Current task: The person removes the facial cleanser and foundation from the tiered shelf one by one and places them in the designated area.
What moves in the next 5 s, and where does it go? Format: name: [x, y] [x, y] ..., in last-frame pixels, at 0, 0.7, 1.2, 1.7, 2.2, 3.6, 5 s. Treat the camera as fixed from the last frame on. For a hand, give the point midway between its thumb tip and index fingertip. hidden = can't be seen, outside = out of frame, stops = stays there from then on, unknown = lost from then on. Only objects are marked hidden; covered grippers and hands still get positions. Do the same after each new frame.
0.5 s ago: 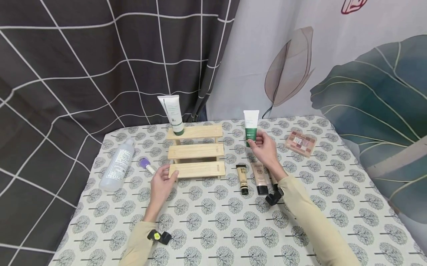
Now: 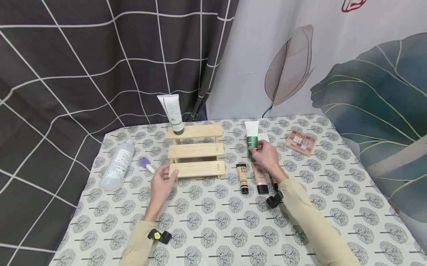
small green and white cleanser tube: [252, 136] [251, 143] stops
large white cleanser tube with green cap: [172, 114] [172, 114] [172, 114] [172, 114] [172, 114] [172, 114] [193, 108]
right hand: [257, 146] [255, 153] [256, 152] [257, 141] [247, 122] [184, 123] [197, 120]

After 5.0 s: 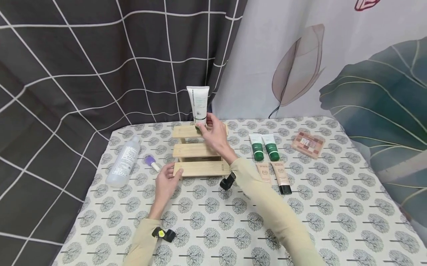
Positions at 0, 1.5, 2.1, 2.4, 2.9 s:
large white cleanser tube with green cap: [199, 108] [245, 118] [240, 136] [240, 138] [240, 141]
right hand: [203, 119] [246, 133] [243, 151] [243, 154] [244, 155]

